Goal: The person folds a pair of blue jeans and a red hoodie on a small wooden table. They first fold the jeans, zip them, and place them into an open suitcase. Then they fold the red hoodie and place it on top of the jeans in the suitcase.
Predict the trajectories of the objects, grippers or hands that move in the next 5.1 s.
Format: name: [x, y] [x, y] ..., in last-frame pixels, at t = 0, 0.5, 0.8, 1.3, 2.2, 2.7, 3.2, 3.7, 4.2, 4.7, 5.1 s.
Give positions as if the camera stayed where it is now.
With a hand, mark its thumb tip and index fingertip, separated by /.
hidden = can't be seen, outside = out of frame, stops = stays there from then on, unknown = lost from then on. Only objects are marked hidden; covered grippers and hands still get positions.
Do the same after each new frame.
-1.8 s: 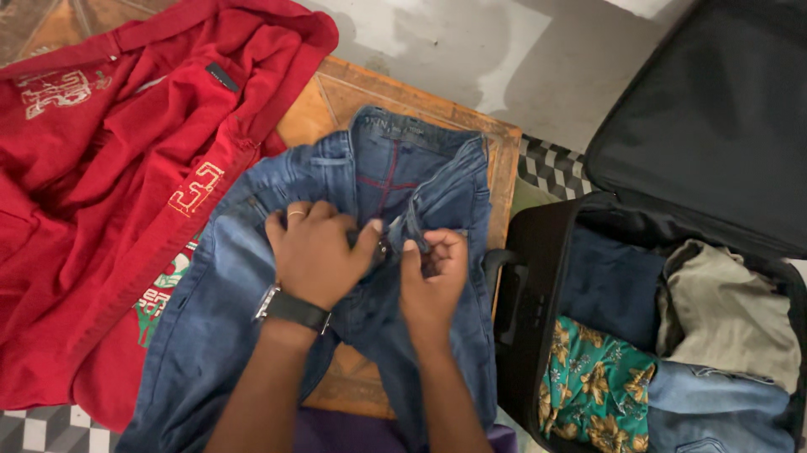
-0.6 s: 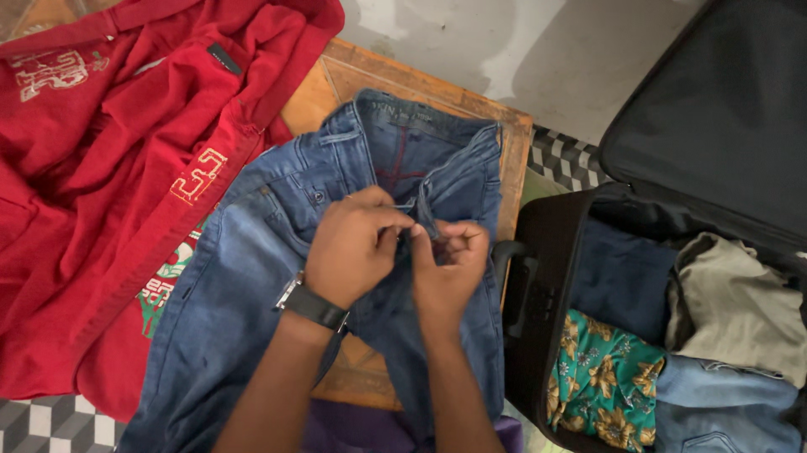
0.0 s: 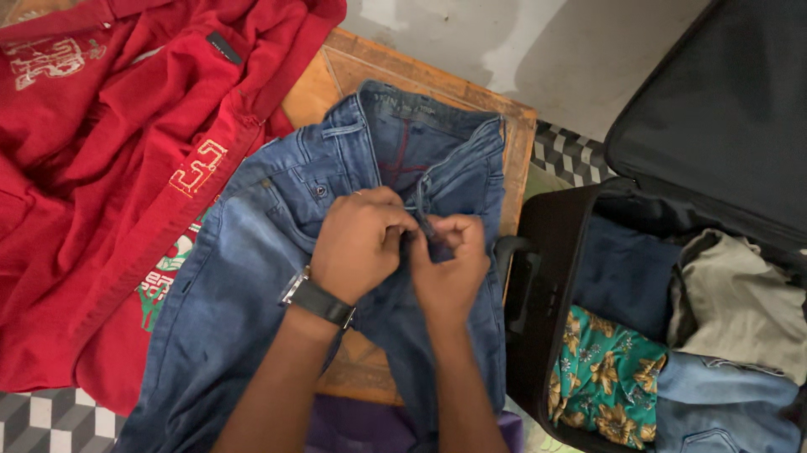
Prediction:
blue jeans: [376, 305] [381, 308] [384, 308] [379, 308] [372, 307] [369, 309] [376, 309] [356, 307] [348, 314] [354, 328] [372, 397]
left hand: [399, 225]/[412, 227] [401, 214]/[399, 202] [404, 216]/[399, 209] [414, 214]/[392, 205] [397, 207]/[376, 183] [405, 221]/[396, 198] [385, 192]/[372, 179] [321, 185]/[295, 165] [193, 160]/[195, 161] [326, 238]/[338, 213] [403, 386]/[428, 324]
right hand: [417, 231]/[440, 223] [419, 231]/[428, 220] [423, 223]/[440, 220] [410, 227]/[422, 213] [406, 229]/[415, 214] [418, 241]/[427, 228] [417, 231]/[428, 231] [447, 231]/[505, 203] [481, 225]/[486, 225] [448, 251]/[430, 241] [441, 331]/[424, 294]

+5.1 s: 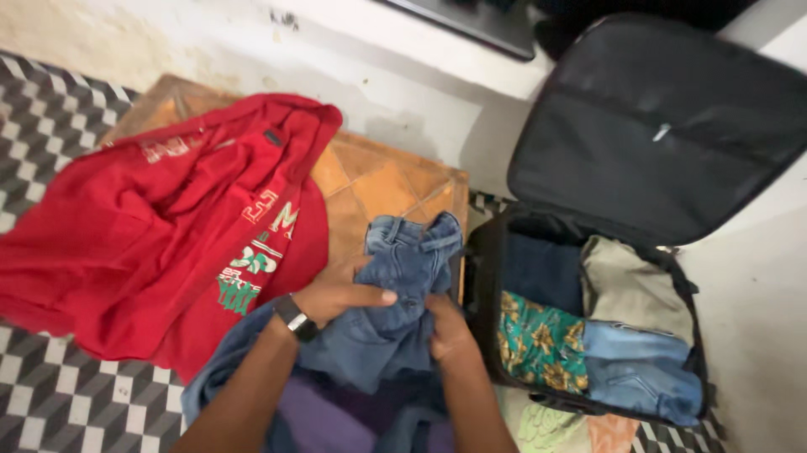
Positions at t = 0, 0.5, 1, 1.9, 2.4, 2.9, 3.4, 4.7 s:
blue jeans: [372, 333] [428, 318] [497, 323] [474, 292] [478, 303] [496, 357] [472, 358] [433, 301]
left hand: [391, 292]/[407, 262] [335, 337]/[308, 289] [309, 346]/[311, 312] [383, 285]/[366, 276] [396, 386]/[386, 383] outside/[370, 411] [206, 411]/[275, 332] outside
right hand: [421, 293]/[408, 273] [544, 274]/[516, 254] [703, 298]/[670, 259] [596, 314]/[583, 294] [618, 315]/[598, 290] [674, 328]/[653, 299] [695, 341]/[677, 309] outside

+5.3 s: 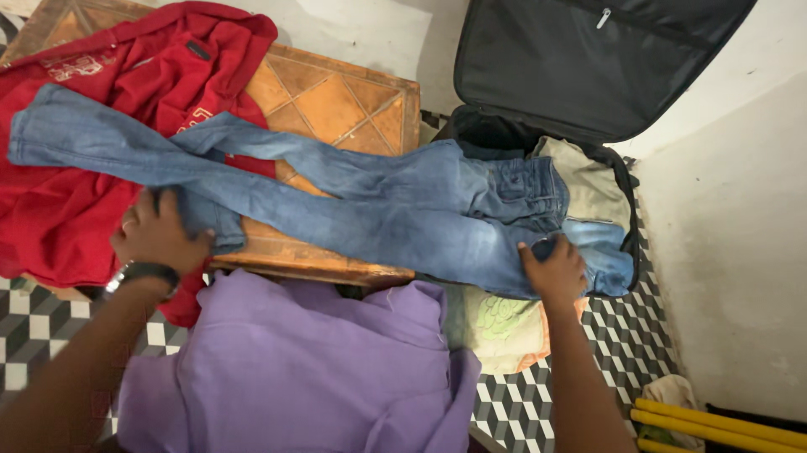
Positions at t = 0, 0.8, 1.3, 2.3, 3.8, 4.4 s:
blue jeans: [359, 220] [369, 223] [356, 216] [361, 209] [357, 253] [356, 255]
left hand: [212, 231]/[162, 183] [145, 217]/[112, 221] [193, 205]/[198, 213] [89, 134]/[97, 132] [75, 208]/[18, 158] [58, 187]/[52, 167]
right hand: [521, 247]/[560, 237] [583, 268]/[571, 268] [583, 267]/[566, 255] [594, 273]/[586, 261] [582, 289]/[574, 275] [603, 279]/[594, 262]

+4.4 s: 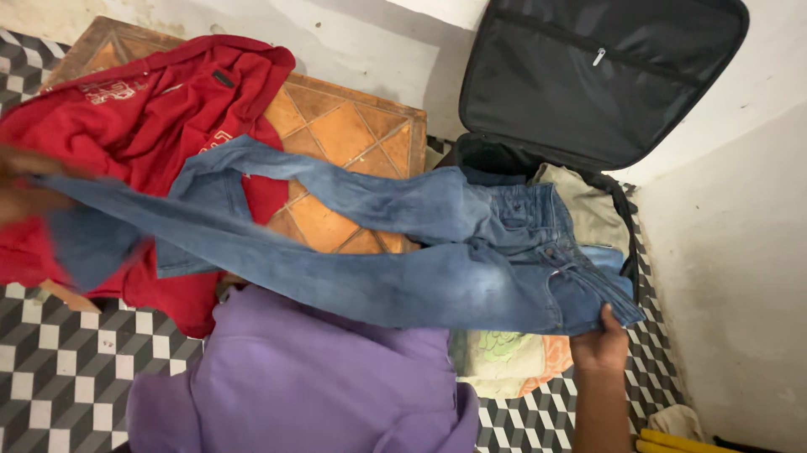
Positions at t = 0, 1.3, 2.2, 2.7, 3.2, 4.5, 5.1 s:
blue jeans: [366, 277] [366, 279] [358, 280] [366, 281] [363, 284] [355, 285] [362, 311]
left hand: [91, 208]/[87, 189] [115, 220]/[89, 223] [158, 139]/[156, 124] [125, 136]/[123, 123] [170, 138]/[162, 131] [111, 121]/[88, 117] [128, 123]/[113, 114]
right hand: [606, 305]/[597, 288] [611, 304]/[608, 293] [578, 221]/[591, 223] [600, 238]/[606, 235] [572, 234]/[578, 243] [588, 234]/[593, 234] [585, 233]/[590, 236]

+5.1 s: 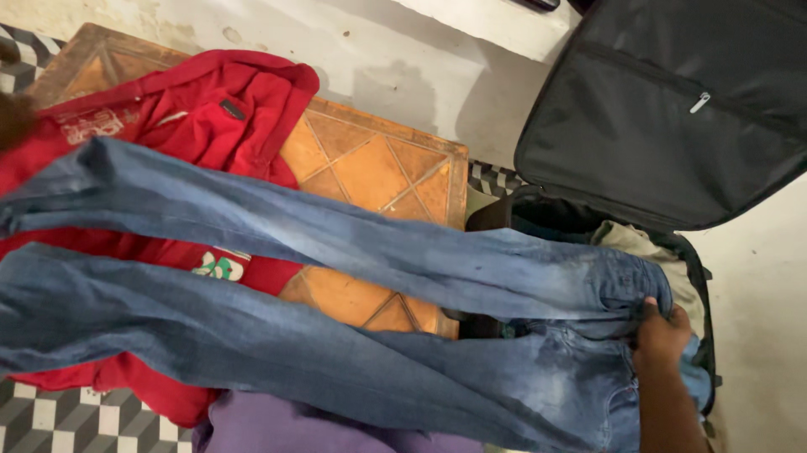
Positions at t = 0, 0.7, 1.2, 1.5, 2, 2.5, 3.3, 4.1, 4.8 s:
blue jeans: [378, 350] [387, 343] [390, 343] [392, 336] [382, 329] [411, 370] [386, 287] [393, 284] [378, 283]
left hand: [129, 152]/[111, 138] [261, 223]/[266, 208] [191, 270]/[185, 234] unknown
right hand: [648, 300]/[652, 304] [518, 308]/[524, 297] [567, 342]/[577, 323] [578, 448]/[610, 396] [648, 436]/[642, 415] [683, 439]/[676, 425] [696, 282]/[705, 278] [657, 297]/[659, 307] [657, 301]/[659, 315]

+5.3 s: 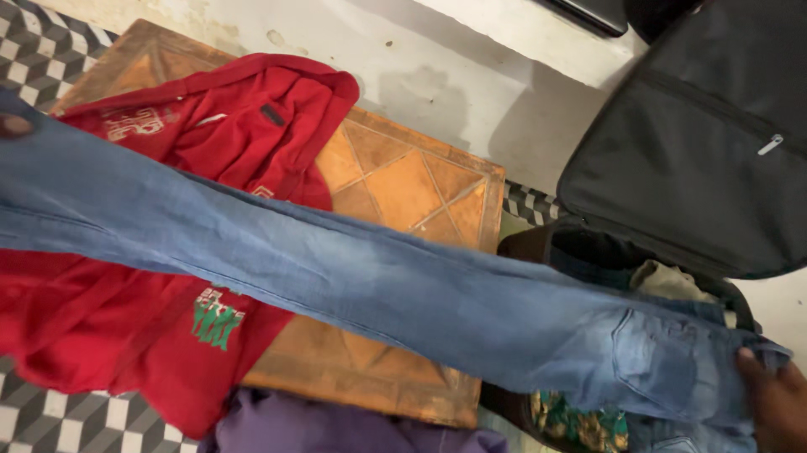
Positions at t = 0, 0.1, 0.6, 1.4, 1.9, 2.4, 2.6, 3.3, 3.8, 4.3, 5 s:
blue jeans: [385, 287] [381, 284] [385, 291] [389, 276] [387, 276] [387, 271] [376, 266] [387, 270] [393, 272] [481, 313] [499, 312]
left hand: [92, 147]/[70, 158] [102, 148]/[80, 158] [131, 157]/[113, 158] [132, 162]/[128, 163] [73, 214]/[3, 206] [133, 204]/[59, 201] [126, 205]/[59, 209] [101, 181]/[68, 172] [80, 175]/[35, 134] [275, 167]/[254, 113] [345, 256]/[346, 223]
right hand: [742, 359]/[737, 355] [734, 347]/[731, 353] [665, 320]/[696, 305] [562, 277]/[571, 275] [463, 314]/[474, 279] [339, 338]/[368, 280] [334, 338]/[366, 277] [334, 338]/[369, 278] [335, 340]/[370, 277] [414, 293]/[408, 261] [399, 291]/[415, 267]

